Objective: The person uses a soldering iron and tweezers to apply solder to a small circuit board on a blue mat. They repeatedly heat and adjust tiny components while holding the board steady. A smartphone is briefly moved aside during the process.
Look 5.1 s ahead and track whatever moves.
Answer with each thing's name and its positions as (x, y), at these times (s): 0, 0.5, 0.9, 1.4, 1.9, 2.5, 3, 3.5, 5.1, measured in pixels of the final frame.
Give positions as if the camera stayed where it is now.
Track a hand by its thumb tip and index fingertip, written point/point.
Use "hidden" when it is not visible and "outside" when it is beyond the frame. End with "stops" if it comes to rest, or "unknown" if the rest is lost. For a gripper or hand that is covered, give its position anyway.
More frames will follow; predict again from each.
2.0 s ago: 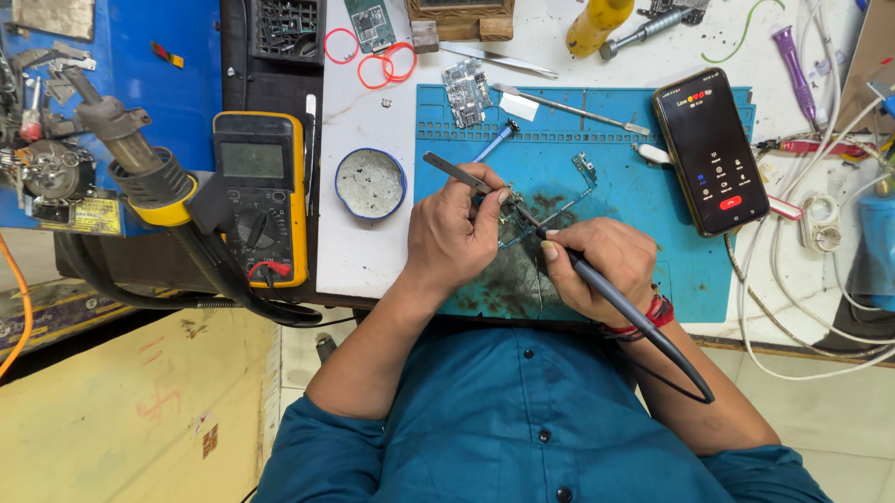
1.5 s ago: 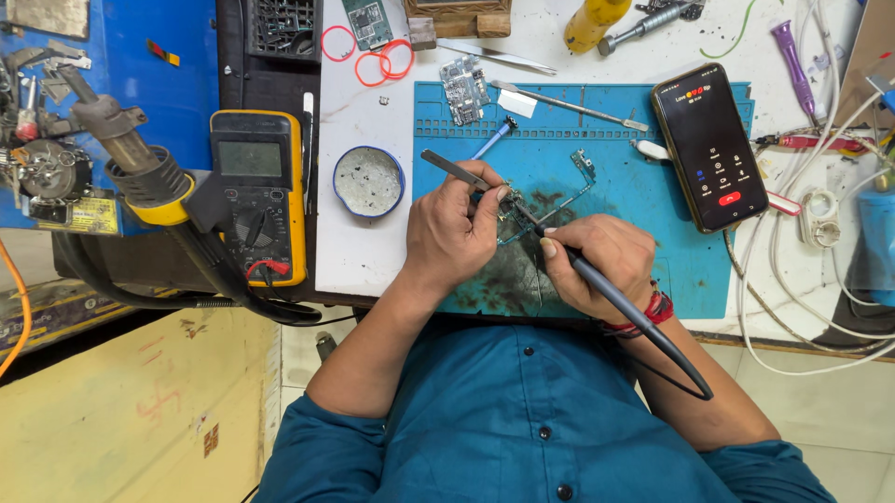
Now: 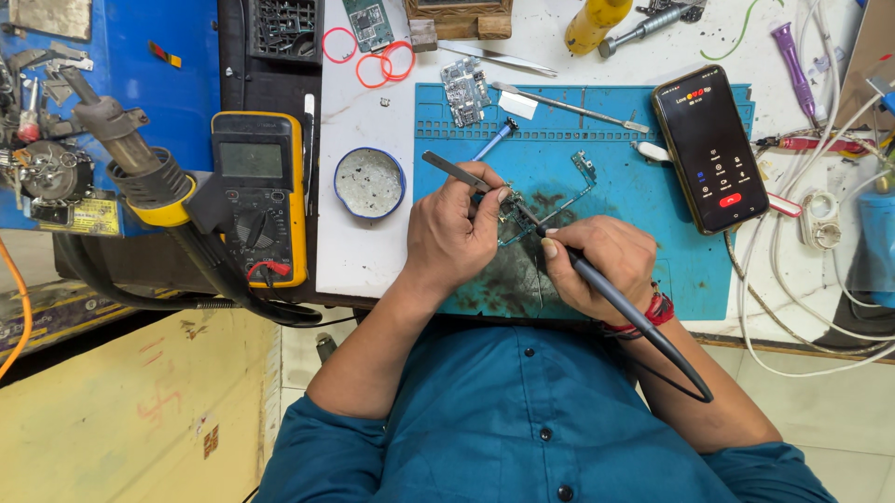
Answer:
soldering iron: (594, 278) (594, 278) (591, 251) (598, 270) stops
right hand: (547, 238)/(557, 237) (545, 239)/(558, 238) (547, 233)/(573, 217) (543, 243)/(560, 234) stops

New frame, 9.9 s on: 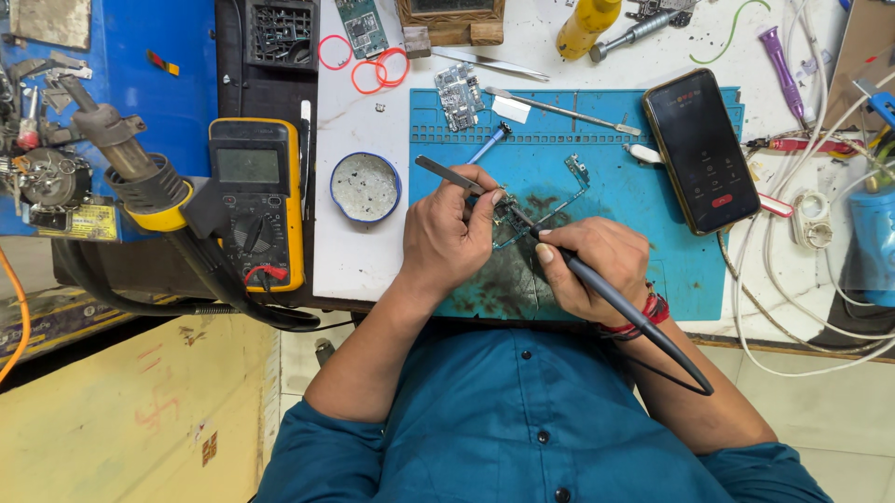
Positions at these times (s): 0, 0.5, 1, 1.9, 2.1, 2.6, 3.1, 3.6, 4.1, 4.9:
soldering iron: (589, 278) (590, 277) (588, 276) (583, 269) (582, 267) (579, 268) (584, 246) (575, 221) (583, 244) (607, 242)
metal tweezers: (456, 179) (455, 178) (456, 176) (452, 171) (455, 172) (450, 169) (445, 146) (442, 117) (449, 145) (431, 103)
small green circuit board with long arm: (513, 222) (513, 221) (513, 222) (504, 220) (503, 220) (511, 218) (514, 212) (509, 202) (512, 212) (504, 213)
left hand: (497, 190)/(487, 183) (497, 189)/(487, 182) (498, 188)/(488, 181) (494, 185)/(484, 178) (495, 186)/(485, 179) (489, 183)/(481, 179) (484, 163)/(479, 157) (481, 140)/(473, 132) (486, 163)/(479, 154) (484, 128)/(474, 116)
right hand: (541, 241)/(551, 238) (540, 240)/(550, 237) (541, 239)/(551, 236) (537, 235)/(545, 231) (538, 236)/(546, 230) (534, 238)/(542, 234) (532, 218)/(539, 211) (528, 198)/(535, 194) (533, 218)/(541, 212) (562, 213)/(574, 190)

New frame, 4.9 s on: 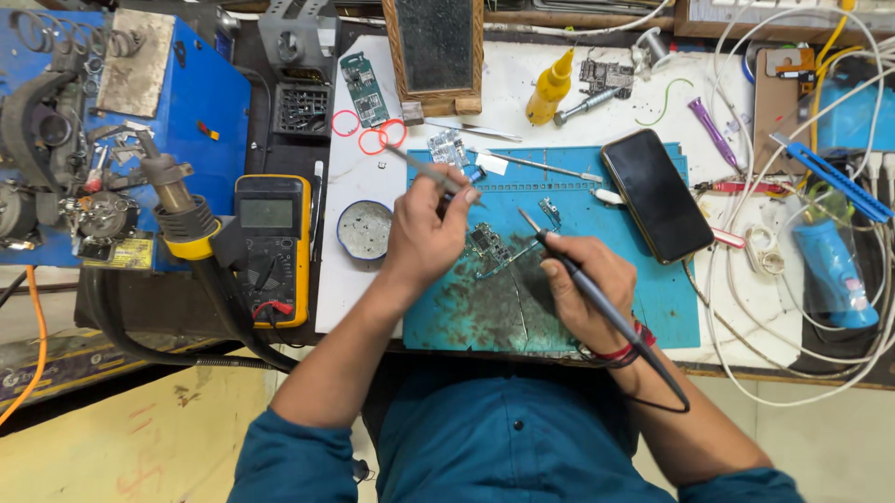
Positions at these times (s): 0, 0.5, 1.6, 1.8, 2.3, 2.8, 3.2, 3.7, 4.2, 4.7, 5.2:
metal tweezers: (427, 172) (480, 168) (488, 177) (489, 178) (490, 178) (488, 180) (488, 180) (488, 180) (489, 180) (488, 181) (458, 157)
left hand: (472, 191)/(463, 182) (496, 210)/(494, 200) (500, 217)/(497, 207) (501, 219)/(498, 207) (502, 219)/(497, 206) (499, 219)/(496, 206) (499, 220)/(496, 207) (501, 219)/(497, 206) (501, 220)/(496, 205) (500, 221)/(496, 205) (480, 195)/(475, 182)
right hand: (542, 260)/(552, 239) (542, 263)/(551, 263) (534, 263)/(543, 263) (535, 264)/(542, 264) (534, 263)/(541, 263) (534, 263)/(540, 263) (533, 263)/(540, 263) (535, 262)/(542, 262) (535, 267)/(542, 267) (532, 269)/(539, 269) (538, 252)/(538, 241)

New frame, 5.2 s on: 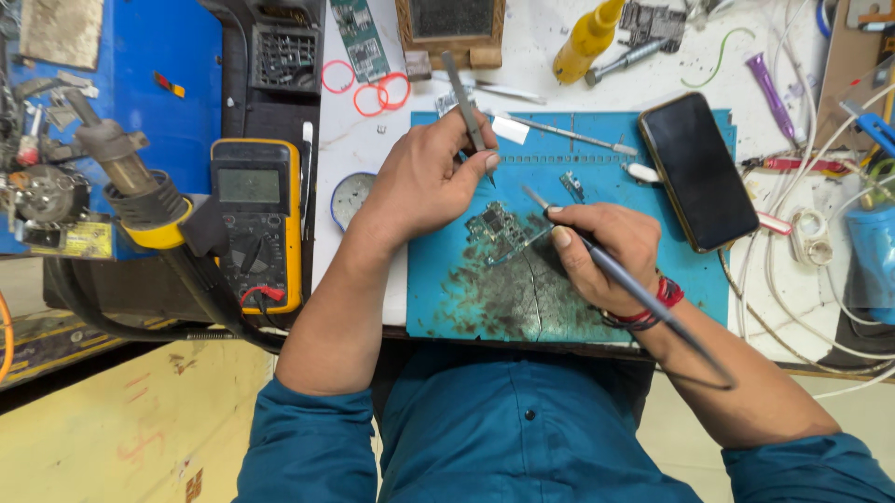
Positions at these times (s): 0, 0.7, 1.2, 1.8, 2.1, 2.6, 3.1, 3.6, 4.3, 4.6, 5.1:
soldering iron: (608, 265) (533, 242) (636, 216) (613, 265) (607, 260) (606, 258) (606, 259) (607, 258) (609, 247) (609, 247) (611, 256)
metal tweezers: (467, 115) (432, 82) (462, 92) (473, 107) (493, 133) (498, 132) (503, 137) (507, 135) (311, 169) (474, 130) (493, 132)
round blue flux tin: (362, 203) (362, 203) (362, 203) (362, 203) (362, 203) (362, 203) (362, 203) (362, 203) (343, 147) stops
left hand: (492, 160)/(486, 144) (471, 109)/(465, 97) (506, 126)/(496, 115) (494, 158)/(490, 141) (504, 188)/(503, 169) (513, 190)/(510, 173) (514, 193)/(512, 176) (519, 183)/(518, 165) (357, 179)/(350, 167) (491, 173)/(487, 155) (509, 184)/(508, 170)
right hand: (554, 226)/(556, 215) (497, 251)/(505, 190) (587, 200)/(588, 174) (558, 243)/(560, 241) (553, 242)/(557, 238) (550, 240)/(557, 236) (552, 241)/(557, 237) (553, 237)/(558, 235) (548, 223)/(555, 219) (552, 230)/(563, 228) (559, 239)/(568, 238)

